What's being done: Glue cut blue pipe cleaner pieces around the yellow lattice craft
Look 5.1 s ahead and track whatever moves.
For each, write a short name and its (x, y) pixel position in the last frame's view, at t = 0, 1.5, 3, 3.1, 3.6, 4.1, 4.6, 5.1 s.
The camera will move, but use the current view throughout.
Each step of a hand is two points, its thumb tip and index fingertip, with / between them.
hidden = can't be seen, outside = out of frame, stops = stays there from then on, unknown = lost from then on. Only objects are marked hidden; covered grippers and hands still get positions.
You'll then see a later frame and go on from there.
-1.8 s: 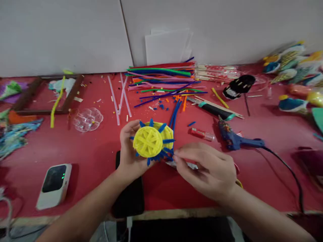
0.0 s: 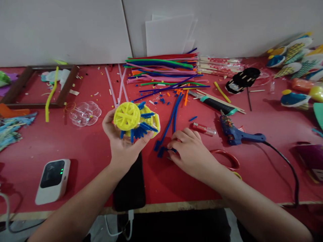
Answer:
yellow lattice craft with blue spikes: (134, 120) (149, 132) (151, 131) (151, 132) (143, 126) (153, 135) (131, 117) (140, 123)
short blue pipe cleaner piece: (169, 149) (169, 139) (166, 143) (167, 143) hidden hidden hidden hidden
left hand: (153, 137)/(118, 114) (162, 149)/(136, 120) (165, 151)/(142, 119) (164, 151)/(142, 119) (159, 145)/(129, 116) (167, 155)/(144, 122) (149, 135)/(117, 114) (155, 140)/(130, 118)
right hand: (169, 151)/(170, 153) (179, 146)/(171, 147) (181, 145)/(167, 147) (180, 146)/(168, 147) (175, 143)/(174, 140) (174, 146)/(174, 153) (170, 143)/(164, 146) (163, 153)/(163, 155)

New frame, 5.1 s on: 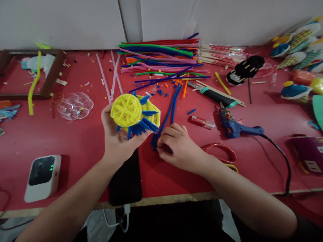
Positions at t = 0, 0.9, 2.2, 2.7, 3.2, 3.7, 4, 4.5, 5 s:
yellow lattice craft with blue spikes: (134, 116) (145, 122) (149, 122) (149, 122) (127, 105) (135, 108) (145, 116) (149, 118) (151, 119)
short blue pipe cleaner piece: (158, 146) (169, 130) (166, 135) (166, 135) hidden hidden hidden hidden hidden
short blue pipe cleaner piece: hidden hidden hidden hidden (157, 148) (167, 135) (179, 124) (168, 128) (167, 130)
left hand: (151, 134)/(122, 110) (159, 149)/(134, 111) (159, 149)/(141, 111) (158, 146)/(140, 111) (139, 123)/(114, 105) (148, 132)/(118, 105) (154, 141)/(129, 107) (160, 148)/(130, 107) (162, 149)/(137, 109)
right hand: (159, 148)/(159, 149) (172, 137)/(169, 137) (174, 138)/(167, 137) (173, 139)/(166, 138) (162, 142)/(158, 148) (172, 136)/(167, 136) (181, 130)/(179, 126) (173, 134)/(168, 135) (174, 136)/(166, 135)

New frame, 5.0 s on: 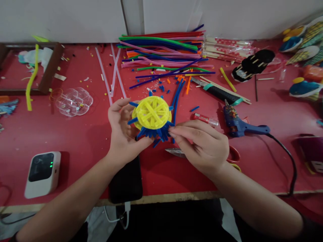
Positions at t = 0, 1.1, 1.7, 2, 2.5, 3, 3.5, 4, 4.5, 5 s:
yellow lattice craft with blue spikes: (152, 116) (150, 116) (155, 121) (156, 122) (154, 122) (155, 121) (154, 119) (155, 120) (154, 120) (159, 122)
left hand: (163, 147)/(137, 105) (161, 146)/(135, 103) (165, 152)/(137, 109) (167, 154)/(139, 111) (163, 151)/(143, 108) (166, 150)/(144, 111) (164, 145)/(141, 110) (163, 143)/(143, 110) (163, 141)/(144, 111) (167, 148)/(139, 110)
right hand: (176, 134)/(168, 133) (182, 136)/(171, 132) (171, 134)/(178, 140) (171, 135)/(179, 141) (172, 130)/(175, 138) (173, 129)/(176, 142) (180, 126)/(184, 137) (176, 134)/(169, 133) (173, 135)/(166, 137) (184, 135)/(184, 109)

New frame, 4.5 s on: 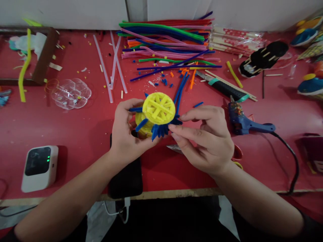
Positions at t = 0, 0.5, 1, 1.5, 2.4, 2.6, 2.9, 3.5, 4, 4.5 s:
yellow lattice craft with blue spikes: (156, 115) (162, 117) (166, 121) (160, 119) (158, 117) (129, 90) (132, 94) (133, 97) stops
pair of long blue pipe cleaners: (180, 93) (180, 93) (180, 93) (180, 93) (180, 93) (180, 93) (180, 93) (188, 105) (187, 112) (210, 89)
left hand: (165, 137)/(145, 105) (169, 144)/(140, 102) (167, 149)/(145, 108) (167, 149)/(135, 102) (170, 146)/(137, 101) (145, 121)/(100, 85) (144, 120)/(107, 86) (145, 125)/(139, 119) (155, 137)/(151, 138) (174, 128)/(176, 120)
right hand: (176, 131)/(169, 133) (188, 131)/(190, 103) (171, 148)/(180, 109) (187, 127)/(183, 134) (185, 124)/(180, 129) (186, 113)/(184, 111) (180, 118)/(171, 117) (175, 128)/(167, 131) (194, 123)/(178, 127) (210, 114)/(195, 111)

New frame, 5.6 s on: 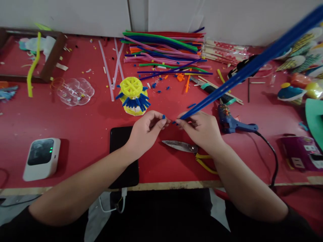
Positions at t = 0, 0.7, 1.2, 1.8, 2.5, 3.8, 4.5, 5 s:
pair of long blue pipe cleaners: (237, 77) (233, 78) (209, 91) (204, 92) (205, 100) (206, 103) (167, 89) (166, 82)
short blue pipe cleaner piece: (164, 117) (168, 118) (174, 129) (178, 136) (179, 141) (178, 151) (175, 126) (175, 125)
left hand: (168, 120)/(164, 122) (171, 123)/(168, 123) (180, 133)/(176, 134) (181, 143)/(180, 142) (183, 152)/(177, 138) (187, 152)/(185, 155) (183, 132)/(176, 136) (184, 130)/(176, 135)
right hand: (177, 120)/(175, 122) (172, 120)/(173, 123) (172, 132)/(176, 129) (174, 134)/(176, 133) (182, 135)/(182, 135) (178, 148)/(179, 146) (174, 138)/(178, 142) (175, 139)/(178, 143)

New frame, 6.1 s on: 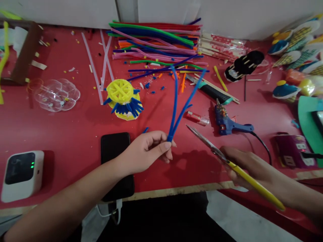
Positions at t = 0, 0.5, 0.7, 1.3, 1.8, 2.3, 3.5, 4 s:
pair of long blue pipe cleaners: (182, 104) (191, 109) (192, 112) (181, 115) (177, 103) (179, 95) (163, 92) (183, 77)
scissors with red and yellow handles: (222, 157) (218, 164) (218, 164) (210, 162) (198, 153) (189, 153) stops
short blue pipe cleaner piece: (170, 139) (171, 143) (171, 143) (169, 143) (163, 135) (152, 122) (160, 132) (161, 131)
left hand: (175, 145)/(173, 151) (173, 148)/(173, 156) (172, 148)/(171, 161) (169, 149)/(168, 154) (172, 140)/(170, 144) (162, 125)/(159, 125) (172, 137)/(165, 141) (171, 136)/(170, 138)
right hand: (220, 173)/(228, 171) (212, 179)/(230, 176) (212, 177)/(230, 175) (203, 174)/(223, 175) (202, 164)/(206, 154) (173, 116)/(170, 119) (176, 125)/(160, 128) (162, 122)/(170, 128)

